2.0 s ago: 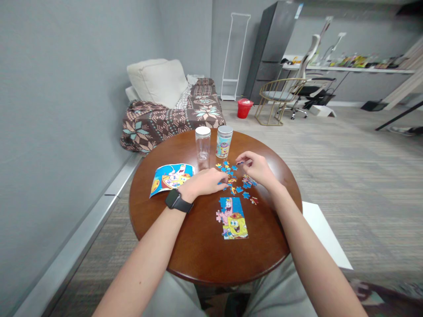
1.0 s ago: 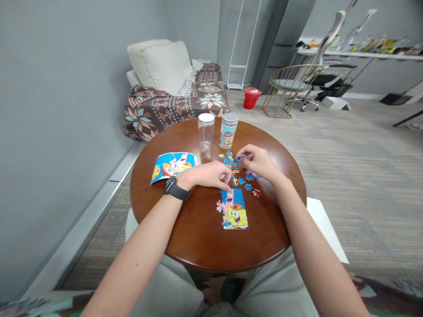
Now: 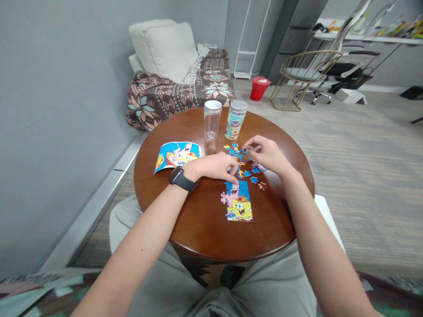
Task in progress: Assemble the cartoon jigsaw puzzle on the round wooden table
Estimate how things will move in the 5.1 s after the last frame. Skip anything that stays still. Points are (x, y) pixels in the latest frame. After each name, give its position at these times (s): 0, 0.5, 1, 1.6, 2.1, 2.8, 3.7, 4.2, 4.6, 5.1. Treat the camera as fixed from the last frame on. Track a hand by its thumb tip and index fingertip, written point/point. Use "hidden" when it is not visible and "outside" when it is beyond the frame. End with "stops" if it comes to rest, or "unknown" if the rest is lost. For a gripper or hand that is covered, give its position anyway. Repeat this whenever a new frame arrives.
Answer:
left hand: (239, 184)/(228, 178) (234, 169)/(227, 169) (232, 167)/(225, 168) (230, 166)/(225, 168) (231, 167)/(225, 168) (235, 169)/(228, 170) (234, 169)/(228, 170) (234, 170)/(227, 171) stops
right hand: (250, 152)/(243, 150) (248, 153)/(242, 150) (243, 156)/(240, 155) (244, 158)/(240, 157) stops

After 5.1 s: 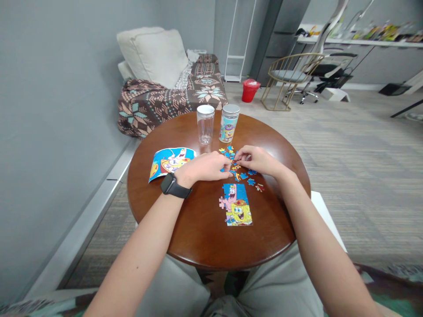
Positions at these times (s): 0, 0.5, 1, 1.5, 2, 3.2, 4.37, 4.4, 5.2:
blue jigsaw piece: (229, 175) (223, 190) (221, 191) (224, 193) (228, 193) (228, 190) (229, 193) stops
left hand: (230, 176)/(223, 176) (223, 195)/(223, 189) (222, 200)/(216, 192) (221, 200)/(216, 191) (230, 191)/(224, 186) (226, 185)/(223, 188) (227, 197)/(225, 196) (227, 197)/(225, 196) (227, 193)/(225, 197)
right hand: (239, 163)/(235, 162) (235, 165)/(232, 167) (231, 195)/(225, 186) (228, 188)/(228, 186) (235, 190)/(231, 188) (237, 200)/(230, 189) (237, 201)/(232, 198) (237, 201)/(232, 198) (237, 201)/(232, 193)

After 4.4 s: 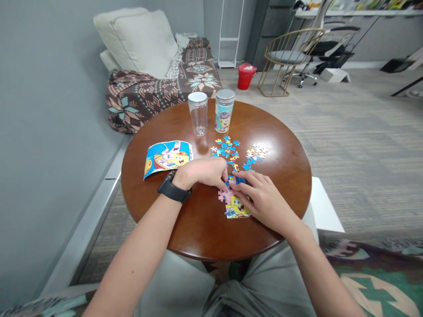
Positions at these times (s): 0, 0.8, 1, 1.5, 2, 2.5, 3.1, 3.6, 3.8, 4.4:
blue jigsaw piece: (228, 185) (229, 185) (229, 186) (224, 182) (226, 187) (226, 187) (228, 183) (214, 180) (215, 179) (217, 182)
left hand: (225, 189)/(224, 188) (225, 185)/(223, 189) (225, 185)/(224, 189) (224, 180)/(221, 183) (224, 183)/(224, 186) (227, 184)/(226, 185) (229, 180)/(226, 184) (212, 180)/(210, 172) (214, 185)/(212, 176) (220, 181)/(215, 181)
right hand: (236, 193)/(231, 190) (236, 193)/(230, 185) (240, 197)/(228, 193) (238, 202)/(227, 199) (238, 201)/(227, 198) (238, 202)/(227, 198) (237, 202)/(226, 200) (237, 201)/(226, 198) (239, 199)/(230, 192) (237, 198)/(228, 192)

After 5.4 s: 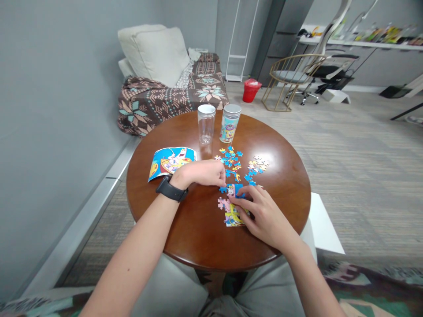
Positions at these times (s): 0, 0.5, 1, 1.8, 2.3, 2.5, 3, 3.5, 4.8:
left hand: (224, 185)/(221, 188) (227, 184)/(221, 189) (226, 185)/(223, 187) (225, 185)/(219, 188) (229, 187)/(221, 187) (226, 185)/(220, 186) (225, 188)/(222, 189) (226, 186)/(223, 187) (211, 161)/(205, 166)

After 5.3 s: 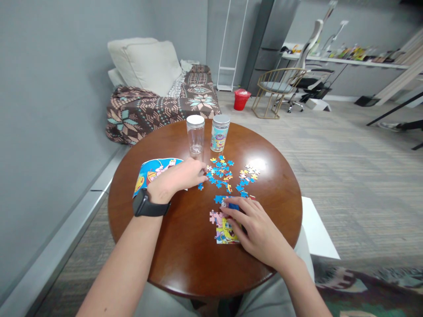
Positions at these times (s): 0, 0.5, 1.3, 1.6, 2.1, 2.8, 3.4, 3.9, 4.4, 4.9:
pink jigsaw piece: (209, 168) (209, 168) (209, 168) (209, 168) (209, 168) (209, 168) (204, 168) (204, 170) (211, 174) (212, 177)
left hand: (207, 177)/(205, 178) (205, 182)/(212, 180) (213, 175)/(215, 169) (215, 176)/(218, 176) (204, 170)/(205, 171) (205, 166)/(202, 168) (204, 167)/(203, 165) (202, 171)/(203, 168) (213, 174)/(212, 173) (214, 177)/(215, 174)
right hand: (231, 220)/(221, 212) (230, 231)/(218, 227) (262, 177)/(260, 169) (254, 176)/(249, 170) (229, 157)/(220, 160) (224, 170)/(213, 175) (225, 167)/(217, 168) stops

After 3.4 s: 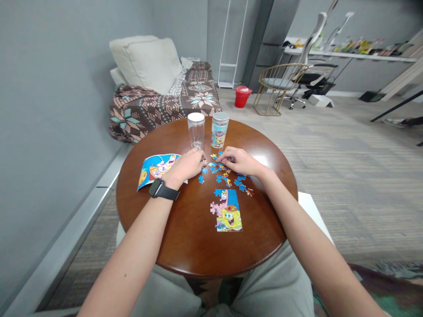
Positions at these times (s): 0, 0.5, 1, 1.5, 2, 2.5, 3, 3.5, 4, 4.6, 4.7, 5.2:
pink jigsaw piece: (205, 163) (204, 165) (211, 168) (212, 170) (211, 170) (214, 168) (209, 219) (214, 216) stops
left hand: (205, 162)/(204, 161) (202, 166)/(204, 163) (213, 169)/(212, 168) (214, 172)/(215, 169) (213, 169)/(217, 167) (216, 170)/(218, 164) (209, 218)/(206, 217) (212, 217)/(211, 218) (215, 231)/(219, 221) (214, 233)/(221, 221) (214, 232)/(220, 220) (212, 232)/(218, 218)
right hand: (225, 162)/(217, 163) (225, 161)/(217, 162) (226, 160)/(218, 160) (226, 162)/(218, 162) (225, 162)/(218, 162) (227, 159)/(219, 160) (228, 157)/(220, 158) (232, 211)/(222, 210) (230, 212)/(221, 210) (230, 212)/(221, 210) (230, 212)/(221, 211) (233, 209)/(224, 206)

